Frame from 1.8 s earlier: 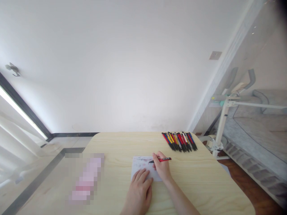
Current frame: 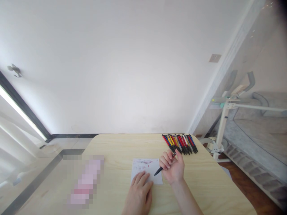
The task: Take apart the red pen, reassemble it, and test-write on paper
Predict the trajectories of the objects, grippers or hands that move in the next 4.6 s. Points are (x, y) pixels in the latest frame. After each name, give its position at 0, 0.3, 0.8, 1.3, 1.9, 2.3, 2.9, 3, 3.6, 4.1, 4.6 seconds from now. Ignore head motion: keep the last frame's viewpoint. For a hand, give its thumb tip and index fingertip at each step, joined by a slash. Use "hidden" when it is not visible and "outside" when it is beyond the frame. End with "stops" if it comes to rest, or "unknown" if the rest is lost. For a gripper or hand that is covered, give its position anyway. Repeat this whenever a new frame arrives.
red pen with black grip: (165, 164) (166, 164) (150, 164) (127, 158) (113, 144) (111, 145) stops
red pen with black grip: (167, 142) (167, 142) (167, 142) (167, 142) (167, 142) (166, 142) (164, 143) (161, 143) (138, 156) (140, 159) (140, 160)
left hand: (148, 190)/(155, 185) (146, 186)/(152, 182) (143, 173)/(146, 168) (129, 154)/(129, 157) (115, 142)/(113, 145) (113, 142)/(111, 145) (129, 144)/(128, 142) (135, 147)/(135, 148) (137, 155)/(137, 154) (139, 158)/(140, 158) (138, 158)/(141, 168)
right hand: (176, 150)/(172, 160) (172, 148)/(168, 156) (154, 159)/(154, 163) (155, 165)/(152, 162) (168, 145)/(170, 145) (169, 145)/(170, 145) (166, 146)/(167, 148) (164, 148)/(165, 150) (150, 157)/(150, 158) (154, 157)/(153, 167) (154, 157)/(155, 167)

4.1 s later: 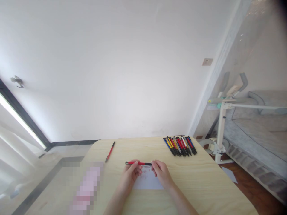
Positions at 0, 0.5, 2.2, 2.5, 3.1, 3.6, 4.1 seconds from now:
left hand: (138, 163)/(139, 162) (137, 162)/(141, 172) unknown
right hand: (153, 161)/(153, 171) (153, 160)/(154, 171) (148, 167)/(147, 169) (152, 163)/(150, 172) stops

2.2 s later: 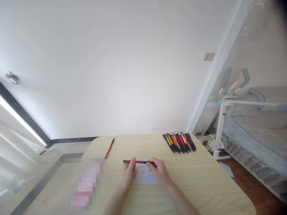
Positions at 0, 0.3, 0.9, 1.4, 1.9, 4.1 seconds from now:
right hand: (147, 163)/(146, 166) (151, 160)/(149, 168) (150, 160)/(150, 168) (151, 158)/(152, 169) (151, 159)/(151, 169) (152, 158)/(154, 168)

